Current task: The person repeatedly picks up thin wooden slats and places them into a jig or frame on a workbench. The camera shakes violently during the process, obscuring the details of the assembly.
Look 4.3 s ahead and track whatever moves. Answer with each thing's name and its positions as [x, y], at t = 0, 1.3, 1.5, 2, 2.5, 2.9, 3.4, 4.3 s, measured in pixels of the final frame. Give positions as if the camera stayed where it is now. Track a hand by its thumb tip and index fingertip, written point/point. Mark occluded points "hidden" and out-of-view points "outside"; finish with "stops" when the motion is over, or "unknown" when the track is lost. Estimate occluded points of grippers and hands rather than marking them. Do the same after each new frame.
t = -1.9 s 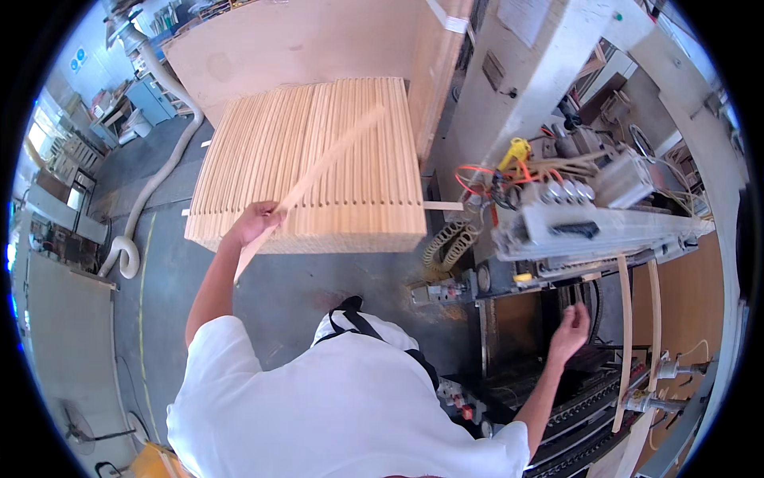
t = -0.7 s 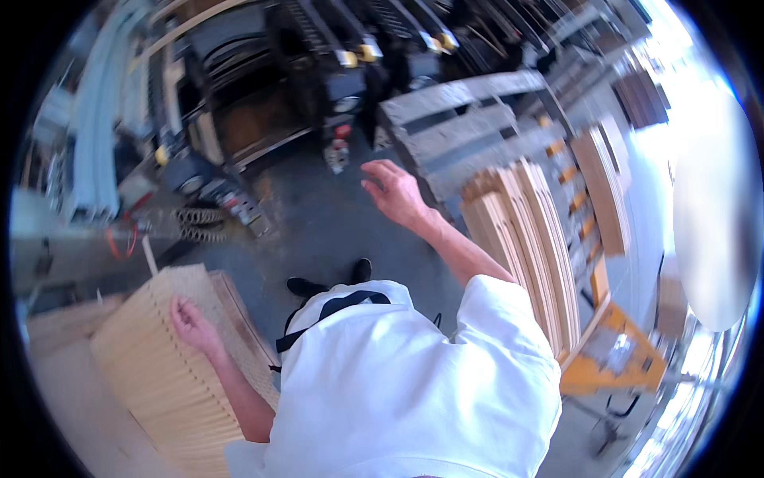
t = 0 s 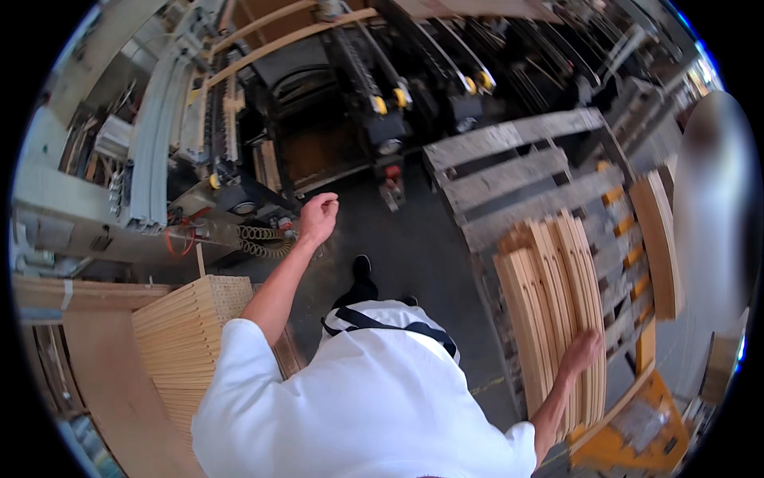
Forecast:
curved wooden slat: [286, 39] [262, 116] [251, 132] [240, 196] [248, 272] [215, 356] [199, 405] [179, 392]
curved wooden slat: [591, 323] [321, 55] [297, 59] [288, 49] [287, 49] [271, 49] [277, 45] [277, 45]
left hand: [335, 201]/[335, 195] [336, 132]/[331, 122] [324, 161]/[320, 152] [279, 245]/[269, 243] [281, 304]/[276, 307] [250, 377]/[253, 380] [202, 395]/[210, 400] [251, 365]/[224, 366]
right hand: [584, 333]/[589, 331] [320, 54]/[304, 49] [289, 60]/[277, 58] [281, 52]/[282, 48] [280, 51]/[277, 48] [252, 67]/[252, 57] [262, 184]/[260, 178] [360, 240]/[357, 230]

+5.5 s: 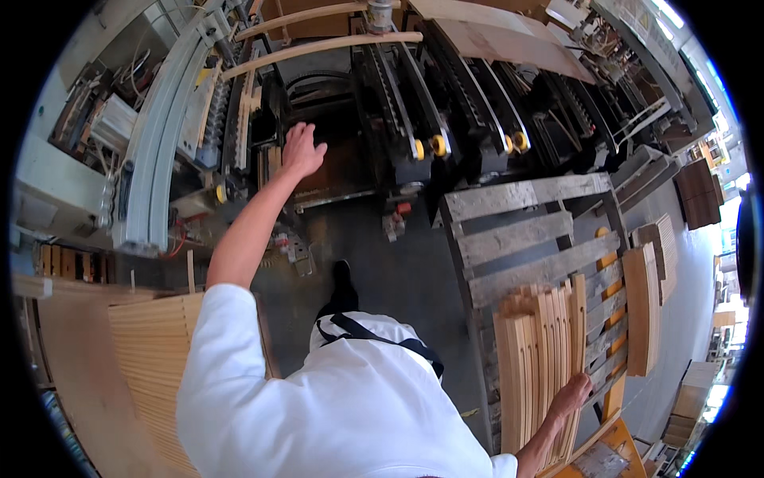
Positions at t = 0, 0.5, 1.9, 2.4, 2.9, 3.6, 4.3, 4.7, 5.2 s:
curved wooden slat: [316, 45] [313, 50] [262, 309] [250, 403] [195, 415] hidden hidden hidden hidden
curved wooden slat: [578, 370] [539, 212] [312, 53] [319, 47] [302, 57] [302, 57] [302, 57] [302, 57] [305, 47]
curved wooden slat: hidden hidden hidden hidden hidden hidden [576, 376] [591, 357] [521, 253]
left hand: [322, 145]/[310, 126] [325, 66]/[322, 50] [278, 320]/[268, 316] [265, 412]/[255, 410] [191, 412]/[193, 419] [217, 385]/[194, 382] [219, 379]/[196, 367] [292, 241]/[277, 221] [325, 68]/[314, 48]
right hand: [576, 377]/[579, 375] [536, 213]/[535, 198] [307, 55]/[312, 52] [302, 48]/[310, 38] [275, 162]/[274, 155] [371, 282]/[371, 272] [571, 367]/[581, 362] [584, 371]/[593, 362] [532, 275]/[530, 253]

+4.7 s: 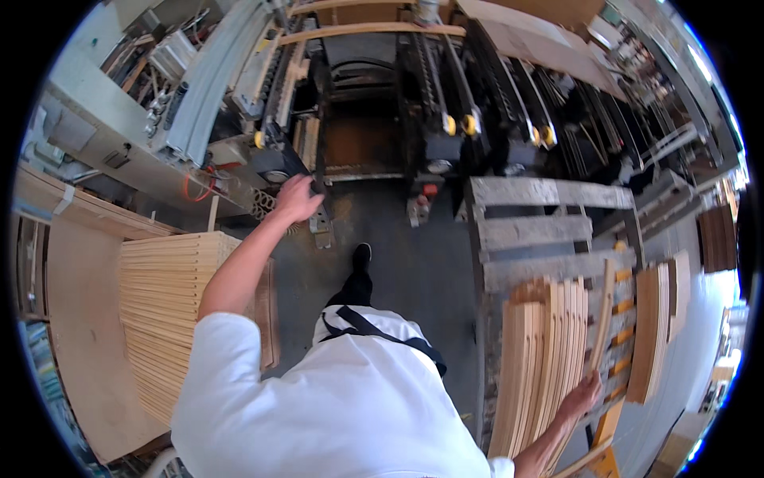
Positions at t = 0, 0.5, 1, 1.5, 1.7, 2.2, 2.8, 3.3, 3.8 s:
curved wooden slat: [370, 27] [354, 24] [353, 80] [327, 122] [302, 145] [266, 242] [168, 353] [164, 348] hidden
curved wooden slat: [596, 364] [537, 229] [409, 47] [365, 27] [364, 26] [365, 27] [349, 29] [339, 32] [339, 32]
left hand: [317, 196]/[307, 177] [372, 49]/[363, 30] [388, 104]/[385, 94] [342, 174]/[338, 162] [312, 200]/[305, 189] [274, 287]/[266, 284] [201, 376]/[206, 375] [169, 341]/[173, 347] [168, 319]/[161, 317]
right hand: [587, 379]/[596, 371] [547, 250]/[546, 228] [441, 65]/[433, 57] [367, 39]/[362, 34] [367, 37]/[365, 31] [365, 36]/[363, 31] [340, 42]/[347, 34] [315, 154]/[316, 146] [374, 204]/[374, 192]

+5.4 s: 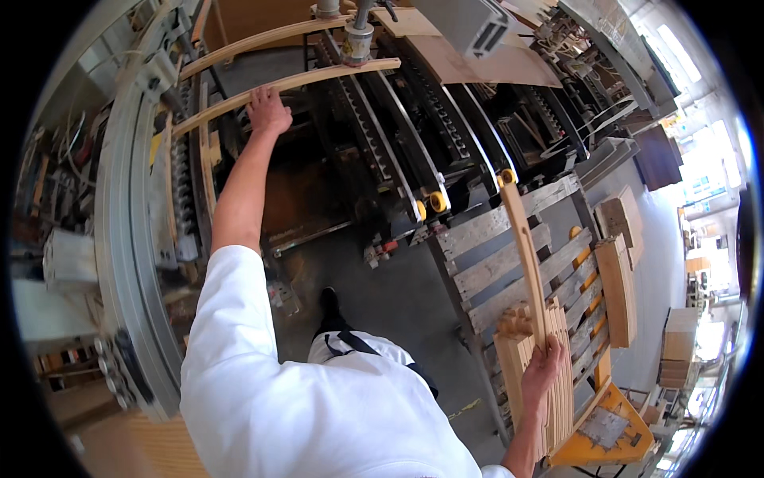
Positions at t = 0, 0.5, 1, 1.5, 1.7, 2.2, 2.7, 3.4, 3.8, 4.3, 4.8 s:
curved wooden slat: [277, 86] [294, 171] [301, 288] [286, 346] [284, 374] [279, 438] outside outside hidden hidden hidden
curved wooden slat: [540, 325] [404, 147] [291, 94] [283, 82] [279, 83] [270, 91] [222, 186] stops
left hand: [291, 112]/[279, 93] [336, 183]/[328, 174] [343, 293]/[334, 278] [305, 355]/[289, 348] [301, 374]/[287, 372] [298, 442]/[291, 441] outside [213, 471]/[214, 470] [207, 442]/[198, 441] [324, 328]/[319, 318] [324, 215]/[320, 207]
right hand: [540, 353]/[551, 338] [445, 175]/[437, 156] [303, 99]/[291, 93] [294, 85]/[289, 81] [293, 84]/[286, 80] [279, 86]/[274, 70] [248, 240]/[242, 230] [334, 322]/[330, 312] [448, 328]/[449, 318] [544, 380]/[549, 378] [551, 385]/[560, 378]

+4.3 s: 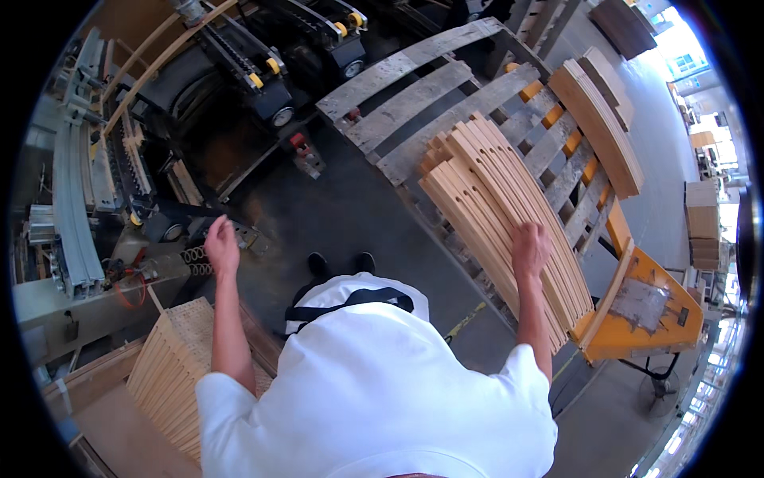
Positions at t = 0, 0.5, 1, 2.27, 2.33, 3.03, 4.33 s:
curved wooden slat: [158, 60] [158, 60] [157, 64] [168, 205] [170, 209] [194, 325] hidden
curved wooden slat: [529, 225] [529, 230] [386, 88] [158, 62] [158, 62] [152, 68] [122, 100]
left hand: [228, 223]/[226, 216] [205, 129]/[203, 126] [172, 69]/[163, 60] [202, 220]/[194, 221] [202, 228]/[196, 232] [227, 340]/[226, 344] [222, 434]/[221, 442]
right hand: [519, 229]/[526, 225] [532, 235]/[540, 221] [402, 102]/[389, 72] [163, 67]/[162, 65] [163, 69]/[163, 66] [154, 77]/[153, 63] [248, 229]/[246, 221]

